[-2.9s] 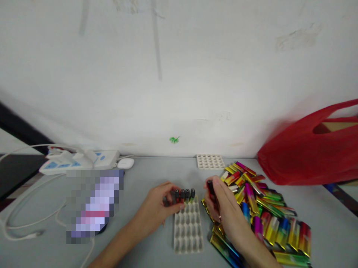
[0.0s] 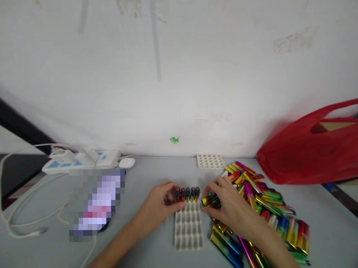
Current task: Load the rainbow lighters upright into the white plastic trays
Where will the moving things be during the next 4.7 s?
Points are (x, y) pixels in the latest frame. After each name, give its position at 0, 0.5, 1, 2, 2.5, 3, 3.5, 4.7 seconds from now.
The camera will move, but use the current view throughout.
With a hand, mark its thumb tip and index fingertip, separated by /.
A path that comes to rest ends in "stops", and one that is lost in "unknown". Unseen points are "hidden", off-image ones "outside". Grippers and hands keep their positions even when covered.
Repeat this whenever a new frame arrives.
blue and gold lighter: (210, 199) (210, 200) (210, 196) (218, 181) (217, 181) (222, 185) stops
left hand: (186, 203)/(182, 197) (186, 203)/(182, 197) (186, 203)/(182, 197) (186, 203)/(182, 197) (186, 203)/(182, 197) (186, 204)/(183, 197) (185, 206)/(183, 195) (184, 234)/(186, 188)
right hand: (205, 207)/(206, 199) (206, 204)/(205, 199) (212, 198)/(209, 196) (212, 178)/(220, 186) (218, 173)/(212, 174) (222, 170)/(216, 186) (222, 169)/(223, 189) (222, 170)/(225, 195)

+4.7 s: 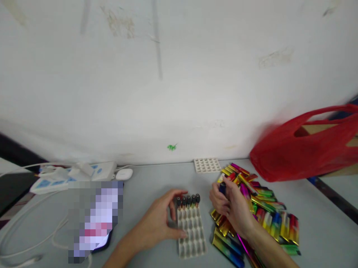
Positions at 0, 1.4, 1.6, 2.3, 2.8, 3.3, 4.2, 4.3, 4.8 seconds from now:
blue and gold lighter: (223, 190) (219, 197) (214, 200) (214, 199) (214, 197) (214, 195) (190, 220) (190, 217) (190, 215)
left hand: (189, 241)/(187, 195) (192, 236)/(186, 197) (192, 237)/(186, 198) (192, 235)/(186, 200) (192, 235)/(186, 200) (193, 236)/(186, 202) (196, 228)/(189, 206) (197, 230)/(188, 205) (196, 228)/(187, 208)
right hand: (221, 176)/(224, 200) (218, 181)/(221, 207) (210, 186)/(215, 210) (212, 182)/(210, 206) unknown

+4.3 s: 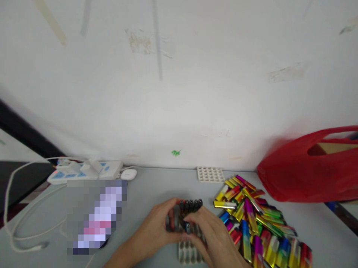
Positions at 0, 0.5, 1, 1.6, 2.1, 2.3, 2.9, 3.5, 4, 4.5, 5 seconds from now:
blue and gold lighter: (188, 227) (187, 224) (184, 218) (182, 215) stops
silver and gold lighter: (225, 205) (225, 205) (225, 205) (225, 205) (225, 205) (225, 205) (221, 201) (218, 203) (213, 199) hidden hidden
left hand: (194, 242)/(187, 214) (193, 240)/(185, 217) (191, 241)/(185, 214) (189, 240)/(187, 212) (189, 243)/(185, 208) (189, 243)/(184, 208) (189, 243)/(185, 207) (189, 243)/(186, 206) (189, 243)/(186, 208) stops
right hand: (186, 231)/(184, 224) (186, 232)/(185, 220) (188, 229)/(183, 214) (191, 227)/(182, 217) (216, 205)/(214, 200) (217, 207)/(216, 204) (224, 210)/(216, 205) (212, 197)/(210, 198) (216, 194)/(210, 189) (219, 193)/(205, 191) (220, 191)/(208, 204)

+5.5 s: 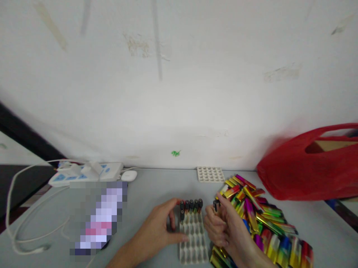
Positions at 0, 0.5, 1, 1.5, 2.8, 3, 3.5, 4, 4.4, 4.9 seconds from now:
silver and gold lighter: (216, 207) (216, 210) (213, 211) (214, 213) (190, 222) (189, 221) (188, 216) stops
left hand: (189, 243)/(186, 206) (191, 243)/(187, 208) (190, 243)/(185, 210) (190, 242)/(186, 210) (192, 237)/(186, 217) (192, 237)/(186, 216) (191, 240)/(185, 216) (190, 242)/(185, 209) (190, 227)/(187, 201) (187, 226)/(188, 203)
right hand: (215, 194)/(221, 224) (214, 197)/(219, 224) (211, 199)/(216, 228) (214, 202)/(217, 229) (188, 231)/(186, 217) (189, 229)/(185, 216) (193, 224)/(186, 215) (216, 197)/(215, 193) (223, 196)/(225, 193) (227, 194)/(229, 194)

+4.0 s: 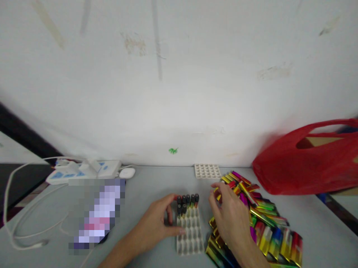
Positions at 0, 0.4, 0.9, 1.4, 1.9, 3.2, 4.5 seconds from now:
left hand: (187, 235)/(182, 205) (187, 221)/(184, 197) (184, 220)/(185, 199) (181, 222)/(184, 199) (181, 222)/(184, 201) (183, 223)/(184, 205) (181, 223)/(184, 205)
right hand: (212, 192)/(212, 188) (220, 192)/(222, 189) (223, 189)/(226, 189) (225, 189)/(228, 190) (221, 192)/(223, 191) (213, 195)/(218, 184) (209, 189)/(206, 186)

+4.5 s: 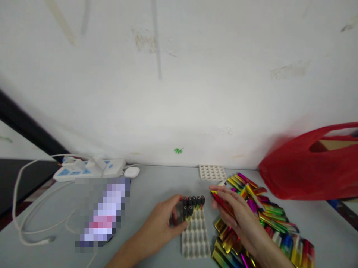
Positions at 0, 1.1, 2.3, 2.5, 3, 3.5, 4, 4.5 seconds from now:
red and gold lighter: (222, 203) (219, 208) (215, 214) (214, 215) (214, 212) (218, 204) (202, 209) (197, 213)
right hand: (216, 191)/(211, 188) (214, 195)/(220, 218) unknown

